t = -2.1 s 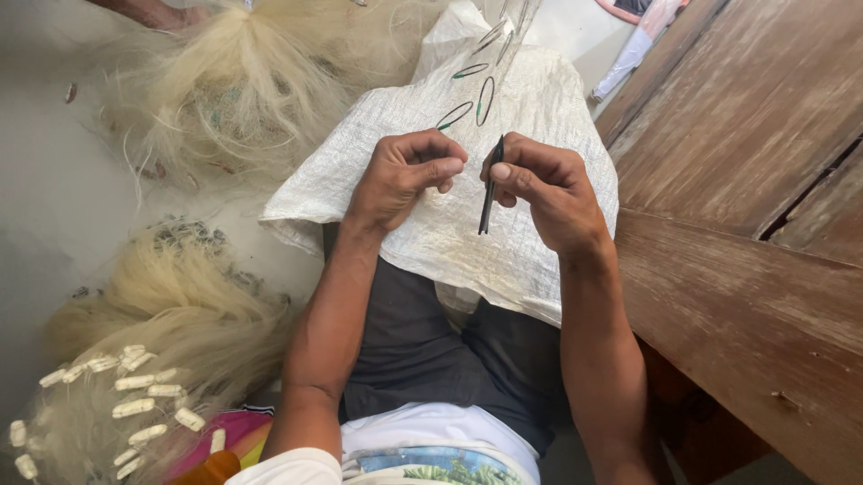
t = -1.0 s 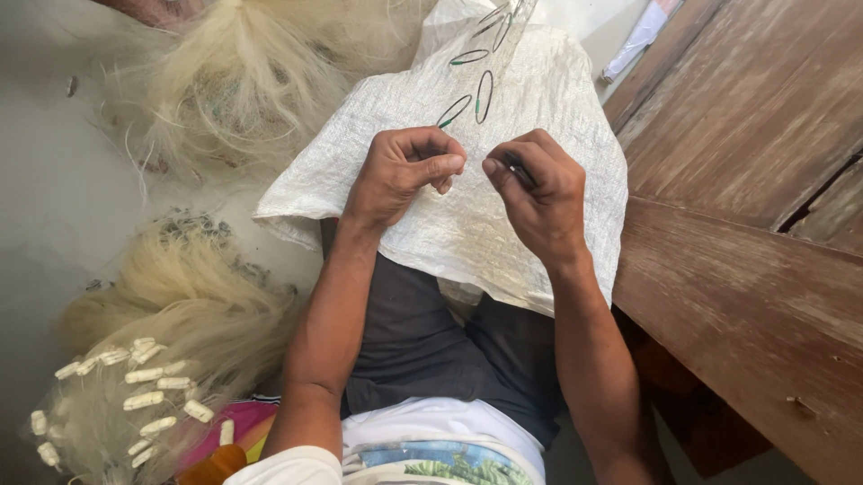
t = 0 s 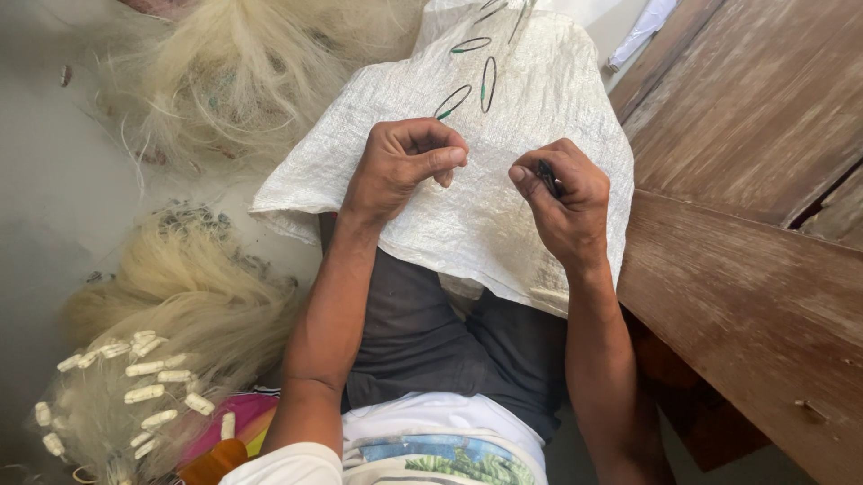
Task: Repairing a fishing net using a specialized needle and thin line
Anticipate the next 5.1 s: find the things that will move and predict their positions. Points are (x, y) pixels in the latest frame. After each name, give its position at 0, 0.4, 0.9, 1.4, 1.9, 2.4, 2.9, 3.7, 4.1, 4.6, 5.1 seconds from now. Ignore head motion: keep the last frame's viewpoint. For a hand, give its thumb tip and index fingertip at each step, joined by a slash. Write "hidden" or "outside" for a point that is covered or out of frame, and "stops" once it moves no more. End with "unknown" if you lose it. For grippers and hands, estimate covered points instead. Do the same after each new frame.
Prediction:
black netting needle: (547, 178) (526, 155) (487, 152) (472, 180) (444, 213) (493, 206) (480, 206) (495, 173) (497, 152) (560, 222) (577, 297)
fishing net strand with black rings: (479, 81) (474, 79) (475, 82) (480, 92) (477, 96) (496, 74) (489, 86) stops
left hand: (465, 153)/(464, 147) (462, 153)/(459, 143) (462, 160)/(459, 150) (446, 185)/(453, 172) (450, 179)/(449, 178) (474, 156)/(475, 151) (467, 166)/(469, 158) (460, 162)/(460, 159) (464, 162)/(463, 162) stops
right hand: (510, 163)/(513, 167) (514, 151)/(499, 132) (480, 152)/(475, 136) (466, 180)/(460, 151) (437, 254)/(409, 250) (510, 192)/(523, 173) (484, 208)/(481, 189) (490, 179)/(493, 150) (476, 154)/(478, 140) (567, 241)/(571, 228) (569, 303)/(570, 292)

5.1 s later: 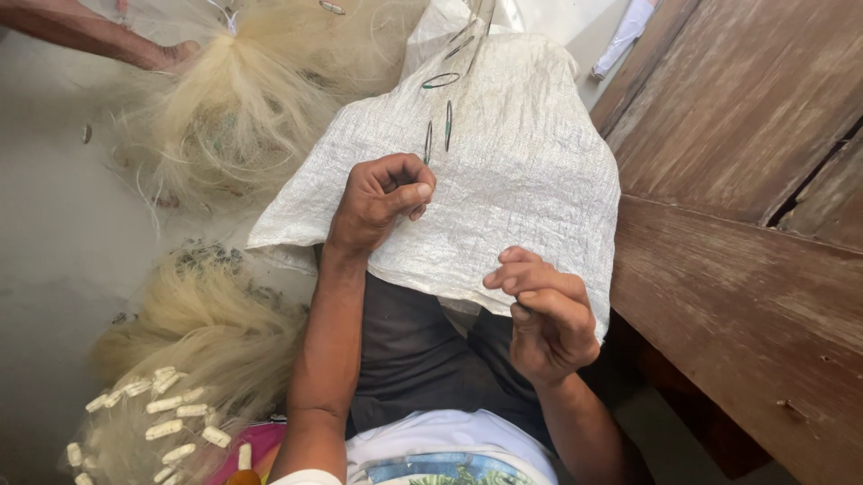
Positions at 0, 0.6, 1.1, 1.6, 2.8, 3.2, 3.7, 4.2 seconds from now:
black netting needle: (529, 304) (536, 355) (551, 329) (550, 317) (535, 334) (416, 375) (352, 331) (466, 199)
fishing net strand with black rings: (444, 116) (447, 135) (435, 131) (434, 133) (435, 129) (449, 137) (448, 131) (436, 131)
left hand: (431, 188)/(430, 185) (432, 208)/(431, 211) (418, 201)/(418, 199) (415, 197)/(415, 198) (410, 195)/(414, 192) (418, 207)/(423, 212) (428, 212)/(424, 209) (410, 199)/(416, 197)
right hand: (521, 311)/(523, 300) (527, 343)/(523, 336) (539, 314)/(533, 305) (539, 296)/(530, 305) (505, 327)/(503, 319) (406, 387)/(398, 357) (340, 353)/(336, 310) (460, 198)/(460, 181)

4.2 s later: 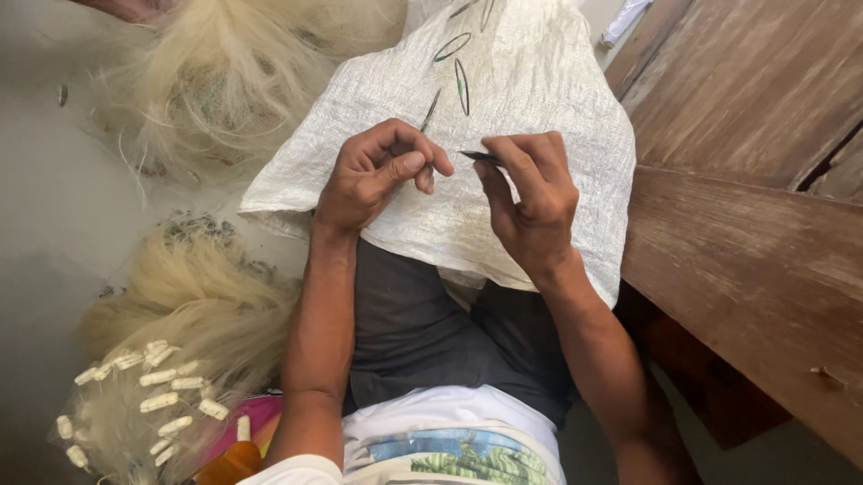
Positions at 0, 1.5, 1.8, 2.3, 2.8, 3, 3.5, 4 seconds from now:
black netting needle: (485, 158) (483, 155) (473, 149) (470, 155) (456, 164) (433, 185) (486, 192) (513, 243)
right hand: (479, 157)/(480, 137) (484, 152)/(467, 150) (476, 146)/(456, 143) (472, 151)/(464, 146) (442, 166)/(432, 157) (423, 208)/(415, 212) (467, 180)/(465, 176) (485, 234)/(480, 235)

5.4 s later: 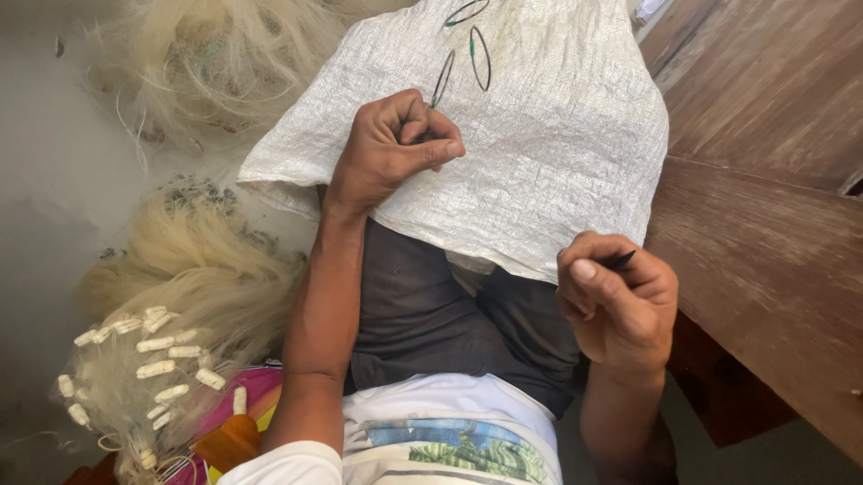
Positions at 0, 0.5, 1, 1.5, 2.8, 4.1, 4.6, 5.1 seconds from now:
black netting needle: (610, 265) (692, 208) (658, 240) (575, 118) (444, 130) (474, 133) (501, 148) (495, 156)
fishing net strand with black rings: (471, 57) (474, 56) (474, 53) (473, 35) (461, 41) (454, 41) (459, 41) (465, 42)
left hand: (461, 150)/(403, 145) (462, 153)/(403, 145) (459, 142)/(407, 144) (451, 135)/(414, 144) (427, 142)/(394, 143) (440, 133)/(396, 148) stops
right hand: (578, 270)/(565, 262) (661, 212)/(651, 213) (622, 233)/(617, 239) (566, 113)/(558, 106) (466, 99)/(416, 112) (472, 127)/(465, 117) (504, 141)/(501, 139) (494, 158)/(501, 122)

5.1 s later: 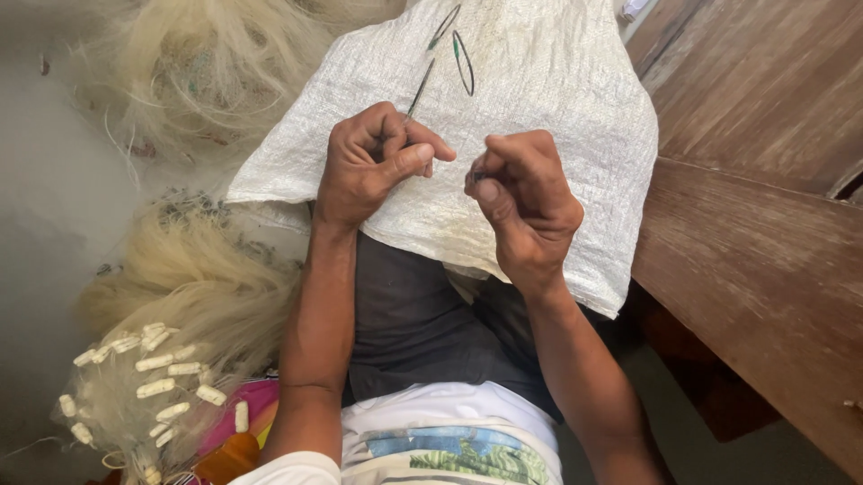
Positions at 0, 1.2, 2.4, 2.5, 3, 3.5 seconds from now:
black netting needle: (483, 178) (512, 259) (445, 304) (444, 305) (442, 305) (459, 304)
fishing net strand with black rings: (449, 62) (444, 66) (436, 122) (437, 124) (437, 124) (415, 94)
left hand: (432, 149)/(390, 165) (432, 165)/(391, 178) (419, 218)/(377, 229) (420, 221)/(376, 229) (419, 219)/(378, 227) (399, 192)/(357, 211)
right hand: (482, 179)/(487, 144) (486, 243)/(483, 240) (433, 293)/(428, 293) (434, 293)/(428, 295) (433, 295)/(428, 295) (444, 293)/(433, 294)

